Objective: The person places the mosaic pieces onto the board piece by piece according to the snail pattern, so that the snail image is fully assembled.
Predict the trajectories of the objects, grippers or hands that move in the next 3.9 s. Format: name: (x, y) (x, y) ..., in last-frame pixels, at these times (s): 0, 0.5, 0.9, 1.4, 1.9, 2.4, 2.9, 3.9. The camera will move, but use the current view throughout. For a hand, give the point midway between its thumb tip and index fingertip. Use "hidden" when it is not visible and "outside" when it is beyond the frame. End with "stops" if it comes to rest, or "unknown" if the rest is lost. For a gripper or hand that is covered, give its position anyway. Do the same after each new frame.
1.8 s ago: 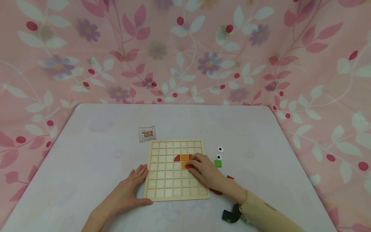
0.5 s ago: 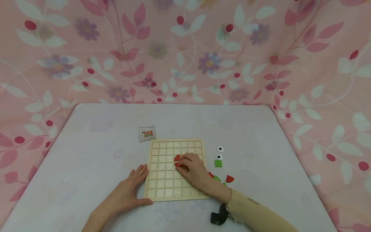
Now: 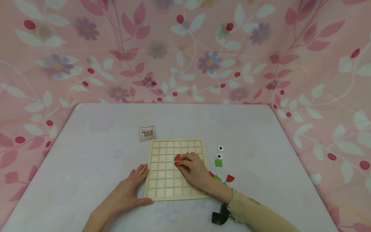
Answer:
red quarter-circle tile: (230, 178) (230, 178) (230, 178) (231, 179) (227, 174) (223, 171) (209, 171) (195, 172)
right hand: (176, 168) (188, 168) (217, 172) (229, 182) (225, 176) (218, 175) (205, 175) (191, 175)

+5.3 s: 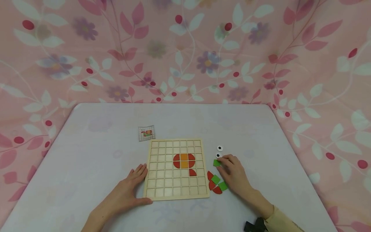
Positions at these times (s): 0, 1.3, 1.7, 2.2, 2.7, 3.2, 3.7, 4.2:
green square tile: (217, 163) (209, 166) (198, 172) (189, 173) (185, 173) stops
right hand: (216, 166) (207, 168) (196, 174) (187, 174) (183, 174) (187, 173) (215, 179) (222, 187)

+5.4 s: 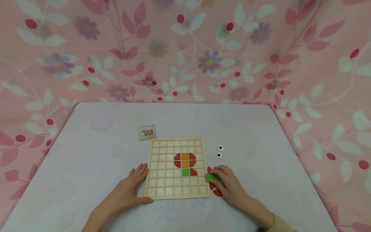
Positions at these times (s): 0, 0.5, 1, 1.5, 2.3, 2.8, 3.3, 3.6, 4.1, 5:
green square tile: (210, 177) (196, 174) (186, 173) (180, 173) stops
red quarter-circle tile: (209, 169) (209, 169) (209, 169) (209, 169) (209, 169) (210, 169) (210, 169) (211, 169) (214, 169) (200, 171)
right hand: (209, 180) (194, 176) (185, 176) (178, 176) (176, 174) (195, 170) (209, 172) (208, 171) (213, 172) (198, 174)

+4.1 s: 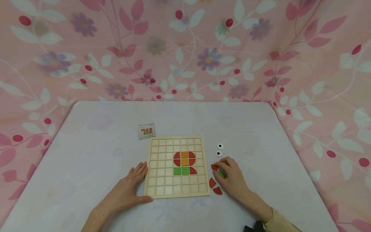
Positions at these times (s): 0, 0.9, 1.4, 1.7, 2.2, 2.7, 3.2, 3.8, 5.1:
red quarter-circle tile: (214, 168) (199, 170) (187, 172) (183, 171) (172, 172) (169, 171) stops
green square tile: (221, 173) (221, 173) (221, 173) (221, 173) (221, 173) (221, 173) (221, 173) hidden (212, 169)
right hand: (212, 170) (198, 173) (185, 173) (182, 174) (170, 175) (166, 175) (171, 173) (212, 171) (210, 171)

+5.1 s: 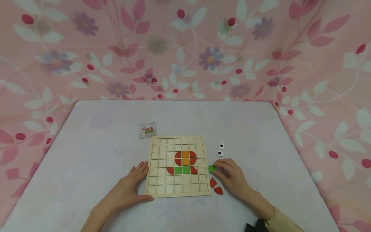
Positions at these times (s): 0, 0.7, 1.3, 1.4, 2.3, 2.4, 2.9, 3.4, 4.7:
green square tile: (213, 169) (190, 166) (176, 163) (175, 163) (170, 162) stops
red quarter-circle tile: (213, 182) (213, 182) (213, 182) (213, 182) (213, 182) (213, 182) (213, 182) (213, 183) (186, 161)
right hand: (211, 171) (188, 167) (175, 165) (174, 165) (174, 162) (182, 161) (213, 178) (213, 185) (183, 164)

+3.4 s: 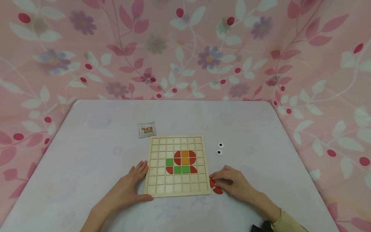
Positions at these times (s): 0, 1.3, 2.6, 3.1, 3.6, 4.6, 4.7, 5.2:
red quarter-circle tile: (212, 182) (185, 161) (169, 154) stops
red quarter-circle tile: (218, 190) (218, 190) (218, 190) (218, 190) (218, 190) (216, 184) (213, 180) (183, 170)
right hand: (212, 184) (183, 163) (166, 156) (169, 156) (195, 169) (216, 187) (213, 183) (181, 172)

